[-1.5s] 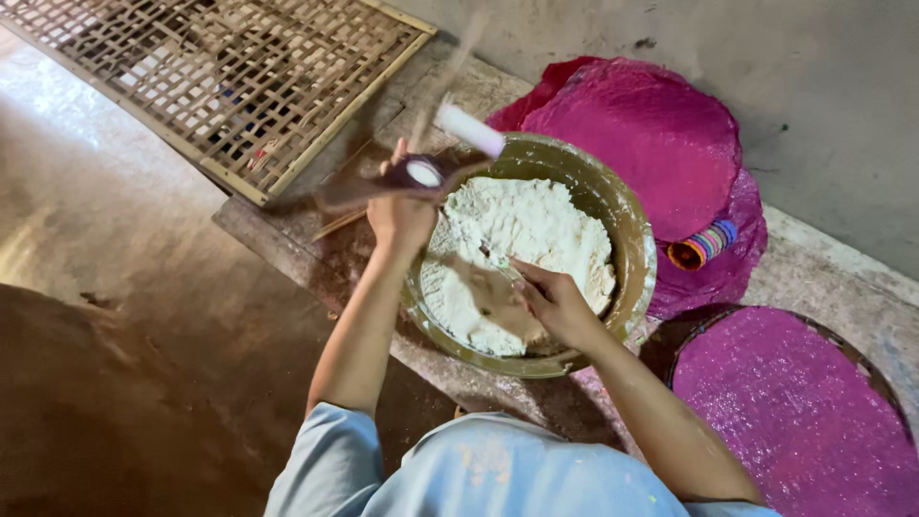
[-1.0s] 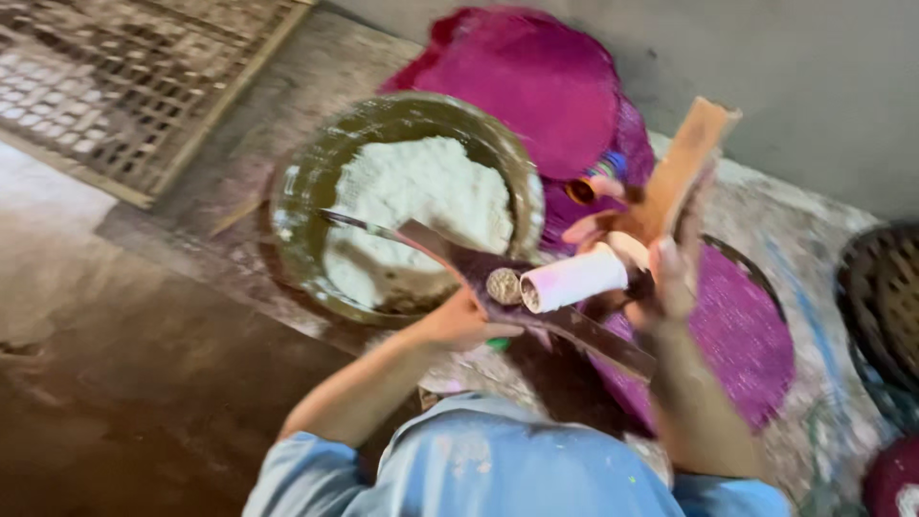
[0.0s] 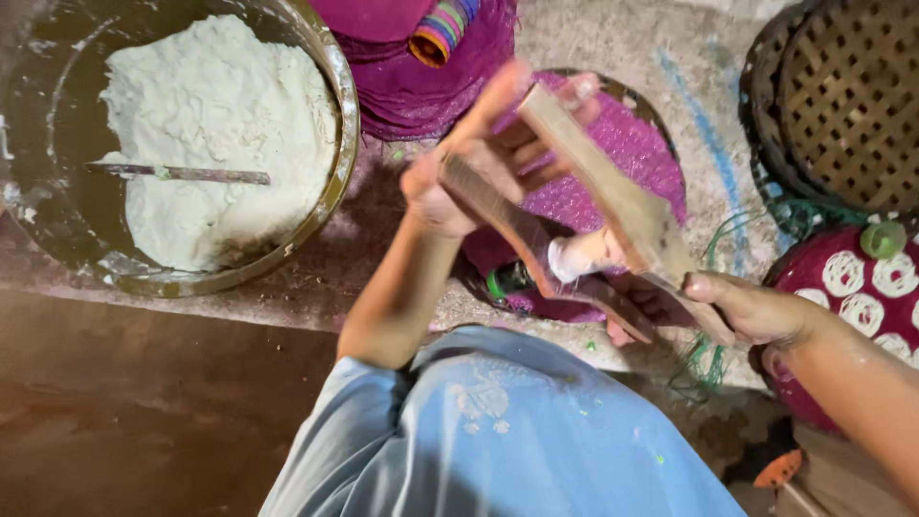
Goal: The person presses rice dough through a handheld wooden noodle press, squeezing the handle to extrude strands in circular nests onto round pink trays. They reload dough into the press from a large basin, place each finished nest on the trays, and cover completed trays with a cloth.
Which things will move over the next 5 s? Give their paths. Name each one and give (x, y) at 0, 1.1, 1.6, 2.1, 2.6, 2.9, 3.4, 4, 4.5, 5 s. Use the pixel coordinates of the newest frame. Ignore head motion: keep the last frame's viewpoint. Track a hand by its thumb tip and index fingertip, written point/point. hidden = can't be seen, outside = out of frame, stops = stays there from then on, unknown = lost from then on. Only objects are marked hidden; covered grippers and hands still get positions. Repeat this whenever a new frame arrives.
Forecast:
wooden noodle press: (592, 247) (548, 219) (577, 199) (625, 174) (732, 196) (709, 200) (716, 195) (605, 226) (572, 200) (551, 177)
left hand: (422, 163)/(515, 64) (419, 108)/(450, 109) (499, 139)/(520, 158) (513, 259)/(504, 201) (282, 123)/(274, 78) (579, 304)/(626, 242) (621, 269)/(595, 218) (534, 277)/(578, 259) (447, 124)/(464, 97) (414, 85)/(439, 91)
right hand: (690, 279)/(620, 292) (607, 254)/(596, 304) (643, 235)/(623, 273) (679, 236)/(621, 235) (732, 253)/(641, 286) (636, 348)/(627, 323) (722, 270)/(593, 282) (693, 315)/(633, 228) (648, 210)/(625, 271) (605, 196)/(610, 239)

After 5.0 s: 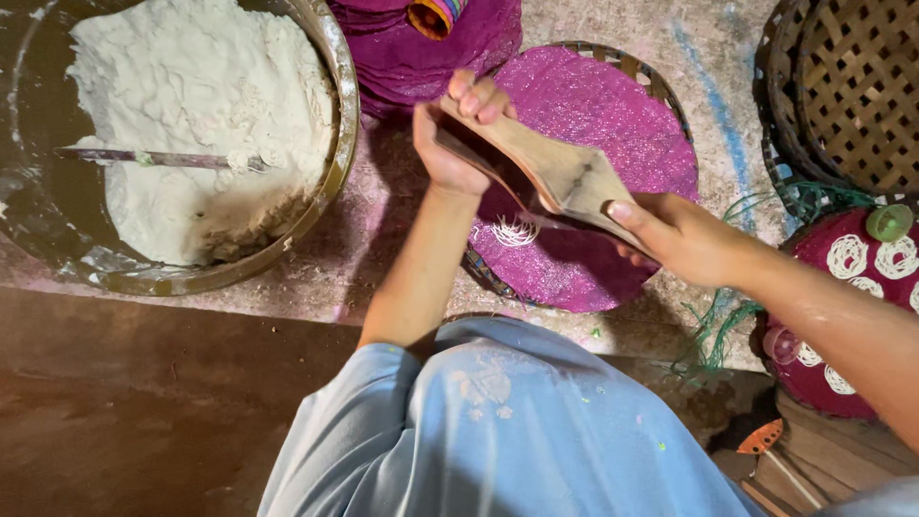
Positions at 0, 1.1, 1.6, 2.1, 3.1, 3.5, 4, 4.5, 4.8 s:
wooden noodle press: (563, 187) (585, 162) (546, 127) (522, 106) (572, 81) (579, 57) (562, 36) (571, 31) (582, 33)
left hand: (426, 94)/(451, 100) (498, 204)/(493, 153) (378, 14)/(425, 40) (368, 7)/(411, 38) (471, 125)/(471, 78) outside outside outside (524, 13)/(556, 52)
right hand: (615, 206)/(616, 245) (642, 195)/(626, 217) (600, 139)/(596, 186) (574, 124)/(584, 166) (621, 110)/(609, 138) (634, 76)/(631, 128) (617, 57)/(618, 88) (635, 57)/(631, 83) (637, 62)/(630, 75)

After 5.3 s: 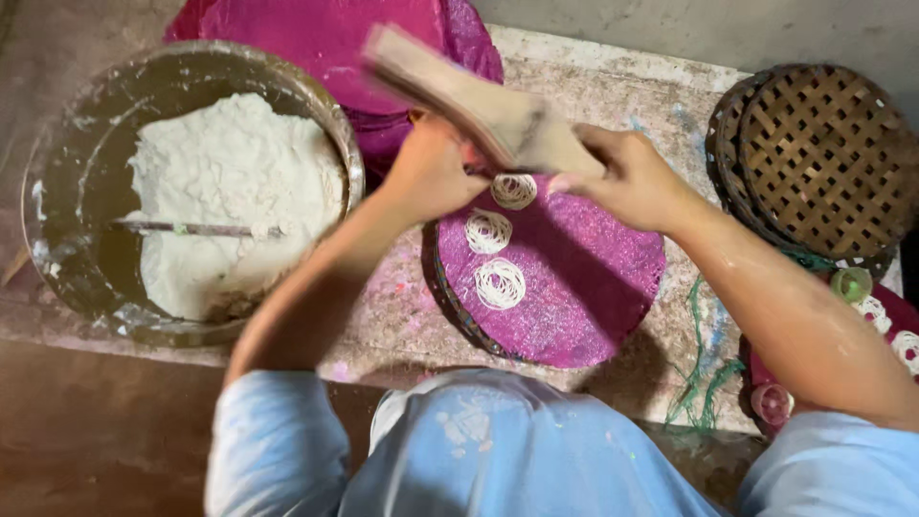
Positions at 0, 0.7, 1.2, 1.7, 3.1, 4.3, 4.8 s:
wooden noodle press: (503, 129) (191, 298) (63, 198) (37, 216) (142, 207) (142, 206) (186, 212)
long-handled dough fork: (189, 228) (189, 228) (203, 213) (203, 181) (132, 211) (82, 185) (188, 199)
left hand: (489, 167)/(485, 140) (99, 334)/(147, 299) (110, 243)/(105, 227) (86, 231)/(15, 213) (172, 236)/(122, 187) (183, 216)/(138, 172) (206, 234)/(193, 193)
right hand: (551, 192)/(560, 149) (344, 314)/(348, 280) (198, 199)/(181, 167) (213, 175)/(211, 173) (200, 204)/(161, 198) (104, 193)/(118, 188) (176, 240)/(167, 228)

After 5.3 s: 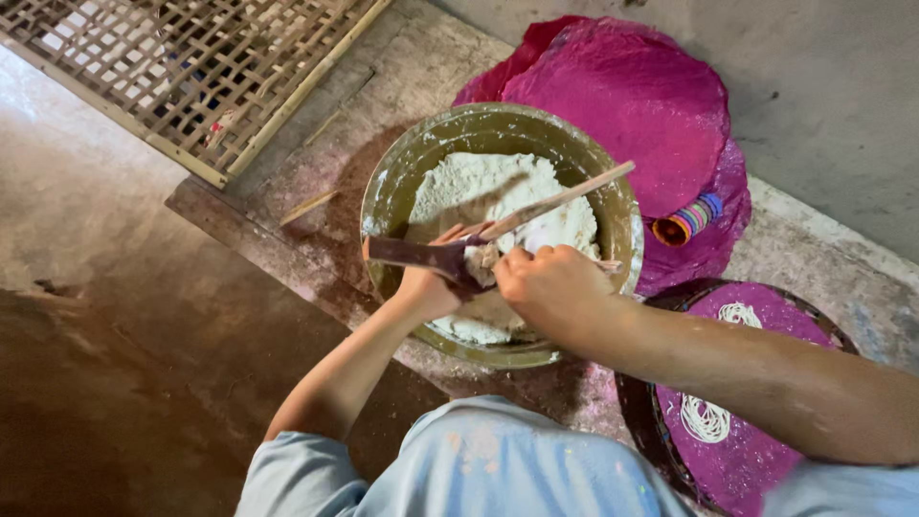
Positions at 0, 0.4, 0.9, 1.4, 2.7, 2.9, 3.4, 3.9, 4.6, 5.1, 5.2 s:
wooden noodle press: (491, 248) (480, 238) (442, 180) (385, 140) outside outside (824, 501) (839, 506) (832, 477) (841, 486) (863, 487)
long-handled dough fork: (553, 263) (545, 266) (484, 263) (497, 251) (472, 255) stops
left hand: (478, 271)/(486, 220) (468, 263)/(477, 208) (436, 205)/(436, 166) (408, 165)/(381, 127) (871, 490)/outside (836, 421)/(910, 408) (765, 368)/(789, 379) (773, 361)/(792, 377) (746, 403)/(747, 413) (770, 346)/(817, 360) (788, 341)/(872, 357)
right hand: (525, 280)/(527, 270) (518, 274)/(514, 258) (510, 293)/(493, 258) (520, 282)/(504, 252) outside outside outside outside outside outside outside

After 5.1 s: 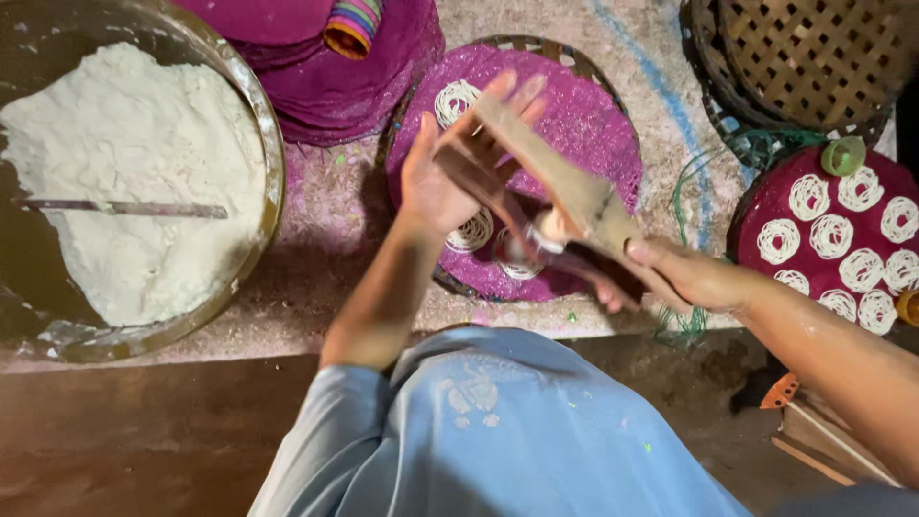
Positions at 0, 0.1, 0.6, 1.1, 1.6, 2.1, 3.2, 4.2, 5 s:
wooden noodle press: (563, 215) (570, 207) (562, 150) (568, 134) (570, 126) (566, 128) (570, 49) (572, 50) (629, 72)
left hand: (423, 118)/(498, 97) (420, 103)/(506, 65) (430, 52)/(456, 64) (435, 35)/(464, 45) (494, 125)/(512, 126) (424, 12)/(496, 3) outside outside outside
right hand: (638, 244)/(609, 292) (642, 221)/(602, 268) (616, 171)/(622, 219) (622, 153)/(636, 203) (618, 158)/(618, 189) (629, 144)/(607, 200) (626, 65)/(629, 110) (631, 59)/(616, 120) (679, 88)/(684, 135)

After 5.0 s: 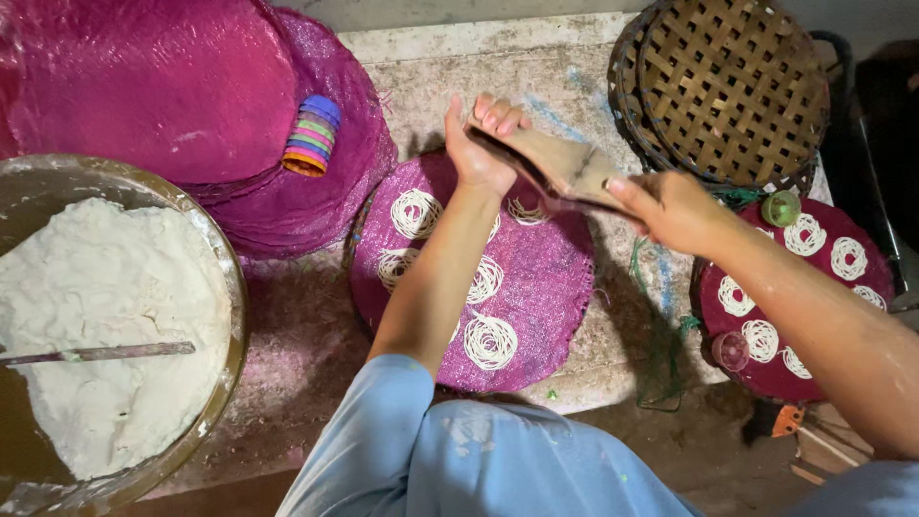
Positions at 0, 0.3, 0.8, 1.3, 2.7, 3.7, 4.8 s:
wooden noodle press: (563, 174) (546, 172) (559, 152) (579, 142) outside outside outside
long-handled dough fork: (89, 353) (89, 353) (89, 353) (89, 353) (89, 353) (183, 357) outside
left hand: (449, 89)/(474, 114) (434, 87)/(464, 112) (499, 95)/(536, 125) (476, 225)/(501, 174) (54, 447)/(77, 407) outside (32, 398)/outside
right hand: (609, 186)/(624, 220) (595, 190)/(597, 220) (613, 171)/(617, 201) (619, 175)/(625, 200) outside (213, 378)/(175, 369) outside

